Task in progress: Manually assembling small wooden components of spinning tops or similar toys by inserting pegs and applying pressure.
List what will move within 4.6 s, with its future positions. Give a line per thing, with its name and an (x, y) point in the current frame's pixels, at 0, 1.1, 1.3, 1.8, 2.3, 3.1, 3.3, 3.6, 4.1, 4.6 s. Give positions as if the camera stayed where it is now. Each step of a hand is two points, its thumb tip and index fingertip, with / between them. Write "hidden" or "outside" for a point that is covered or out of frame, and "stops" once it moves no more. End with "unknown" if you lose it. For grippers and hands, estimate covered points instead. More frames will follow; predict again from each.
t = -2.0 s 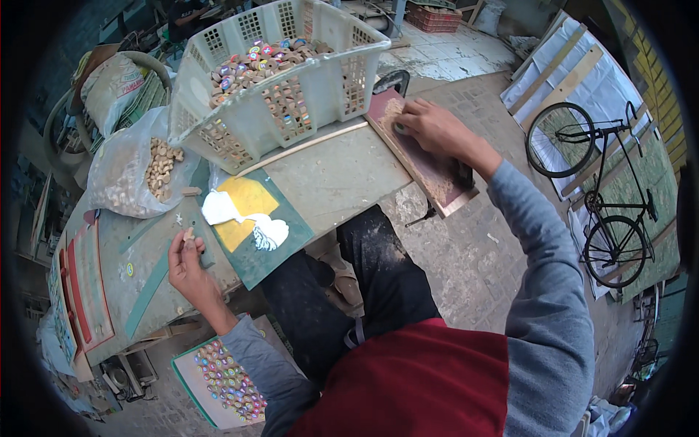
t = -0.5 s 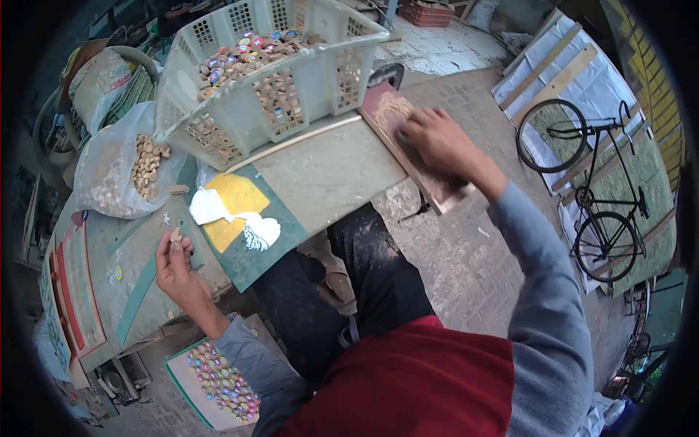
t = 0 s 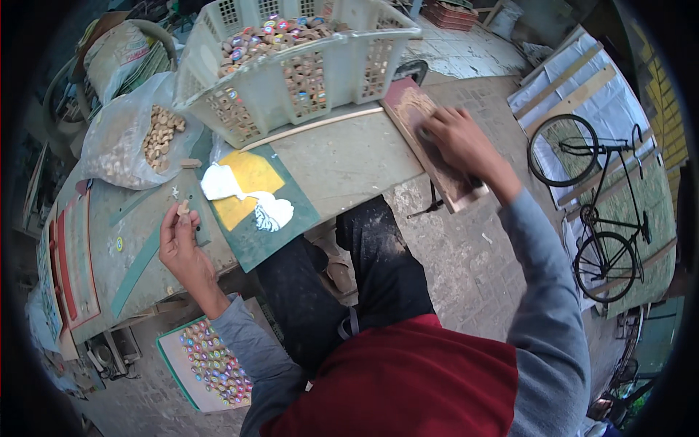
wooden disc with green letter sticker: (425, 133) (418, 125) (418, 124) (418, 111) (446, 194) (387, 216) (387, 217) (382, 225) (332, 242) (330, 246)
small wooden knob peg: (183, 208) (186, 205) (185, 203) (198, 199) (239, 212) (259, 211) (257, 208) (235, 215) (283, 260) (310, 259)
left hand: (182, 217)/(175, 204) (185, 214)/(179, 201) (184, 212)/(178, 200) (199, 209)/(191, 194) (238, 219)/(236, 202) (256, 223)/(250, 209) (256, 219)/(249, 207) (241, 225)/(231, 214) (273, 275)/(275, 248) (298, 271)/(303, 250)
right hand: (437, 137)/(426, 127) (430, 127)/(421, 118) (426, 123)/(417, 114) (424, 115)/(418, 107) (452, 208)/(443, 185) (394, 224)/(387, 204) (393, 225)/(387, 206) (389, 234)/(381, 213) (349, 248)/(326, 223) (343, 259)/(328, 227)

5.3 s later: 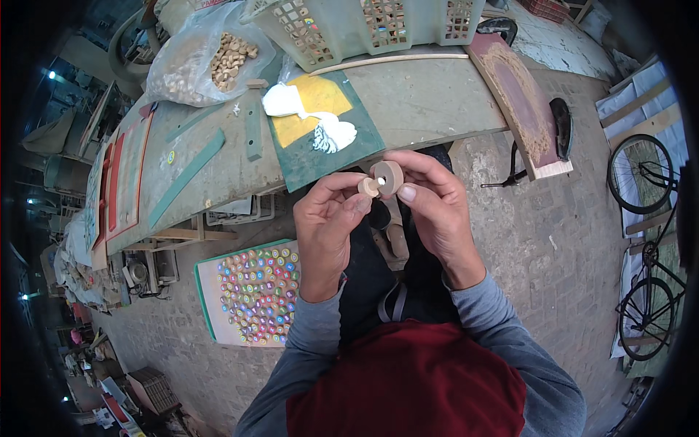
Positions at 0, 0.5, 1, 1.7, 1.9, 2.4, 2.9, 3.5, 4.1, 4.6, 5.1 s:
wooden disc with green letter sticker: (387, 177) (393, 187) (388, 191) (385, 182) (369, 173) (358, 170) (360, 175) (385, 187) (397, 178) (377, 207) (314, 218)
small wooden knob peg: (370, 187) (373, 195) (373, 196) (375, 192) (364, 188) (360, 184) (356, 189) (376, 196) (389, 187) (377, 220) (317, 230)
left hand: (362, 198)/(363, 174) (371, 205)/(368, 183) (372, 209)/(369, 188) (369, 200)/(369, 184) (355, 196)/(361, 173) (355, 191)/(353, 174) (356, 198)/(347, 181) (375, 207)/(366, 189) (339, 204)/(330, 180) (374, 226)/(353, 182) (321, 235)/(286, 200)
right hand: (401, 191)/(388, 154) (404, 203)/(392, 165) (399, 206)/(389, 175) (401, 195)/(387, 164) (422, 177)/(416, 152) (380, 208)/(375, 176) (405, 196)/(406, 165) (395, 198)/(401, 145) (412, 179)/(413, 136) (393, 199)/(387, 149) (398, 187)/(385, 173)

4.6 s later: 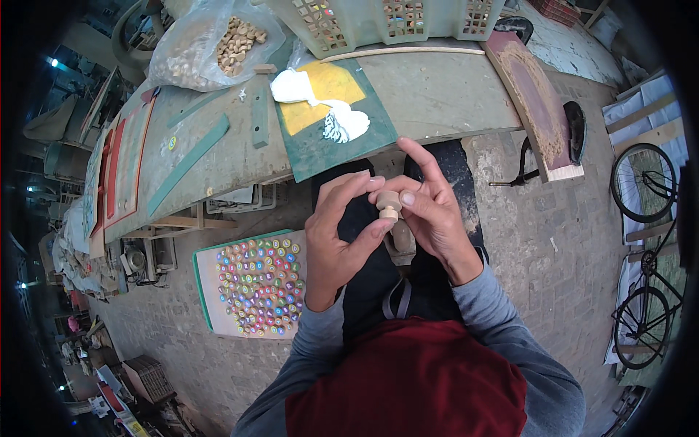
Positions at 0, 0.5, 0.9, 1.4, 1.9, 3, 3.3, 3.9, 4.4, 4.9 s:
wooden disc with green letter sticker: (389, 201) (322, 210) (196, 263) (227, 309) (279, 347) (292, 337) (291, 339) hidden hidden hidden
small wooden knob peg: (389, 214) (325, 223) (194, 270) (228, 312) hidden hidden hidden hidden hidden hidden
left hand: (386, 221)/(366, 173) (329, 228)/(293, 190) (193, 274)/(183, 261) (226, 316)/(226, 309) (278, 350)/(275, 347) (296, 331)/(286, 335) (295, 331)/(285, 335) (223, 331)/(231, 329) (192, 163)/(192, 154) (222, 55)/(224, 49)
right hand: (407, 193)/(401, 141) (410, 181)/(396, 166) (441, 173)/(419, 154) (478, 173)/(452, 157) (477, 165)/(449, 151) (479, 167)/(452, 152) (478, 169)/(454, 154) (467, 175)/(461, 179) (464, 173)/(448, 171) (463, 172)/(446, 172)

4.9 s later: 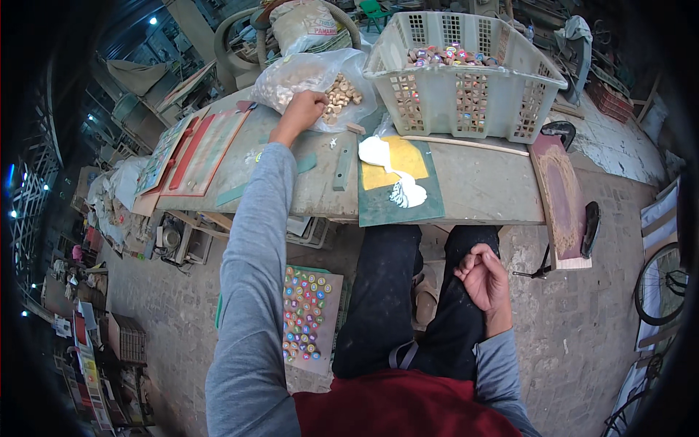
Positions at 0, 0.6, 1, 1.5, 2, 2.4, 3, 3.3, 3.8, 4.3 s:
small wooden knob peg: hidden hidden hidden hidden hidden hidden hidden hidden (336, 116) (352, 152)
left hand: (323, 103)/(325, 98) (327, 115)/(326, 113) (328, 118)/(329, 117) (338, 79)/(337, 69) (340, 86)/(325, 71) (347, 99)/(343, 88) (340, 115)/(343, 97) (336, 114)/(339, 107) (338, 122)/(334, 111) (347, 156)/(348, 145)
right hand: (488, 254)/(475, 250) (490, 255)/(476, 250) (480, 255)/(466, 250) (472, 253)/(458, 250) (486, 254)/(472, 250) (490, 255)/(476, 251) (491, 255)/(478, 250) (491, 254)/(478, 249) (484, 260)/(475, 258) (488, 44)/(491, 46)

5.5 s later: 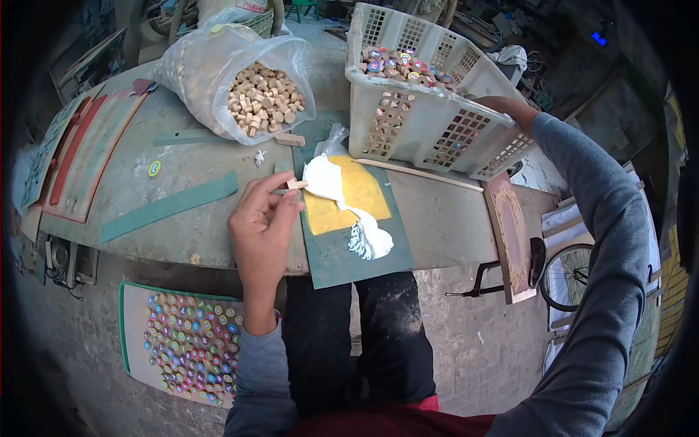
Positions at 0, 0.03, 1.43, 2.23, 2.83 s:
small wooden knob peg: (296, 185) (296, 184) (286, 176) (280, 176) (277, 176)
wooden disc with center hole: hidden hidden (489, 242) (479, 230) (527, 234)
left hand: (291, 195)/(291, 175) (292, 195)/(292, 174) (283, 185)/(281, 165) (275, 183)/(271, 164) (270, 183)/(268, 163)
right hand: (474, 112)/(470, 120) (474, 111)/(470, 119) (470, 258)/(505, 220) (480, 241)/(491, 217) (540, 236)/(532, 221)

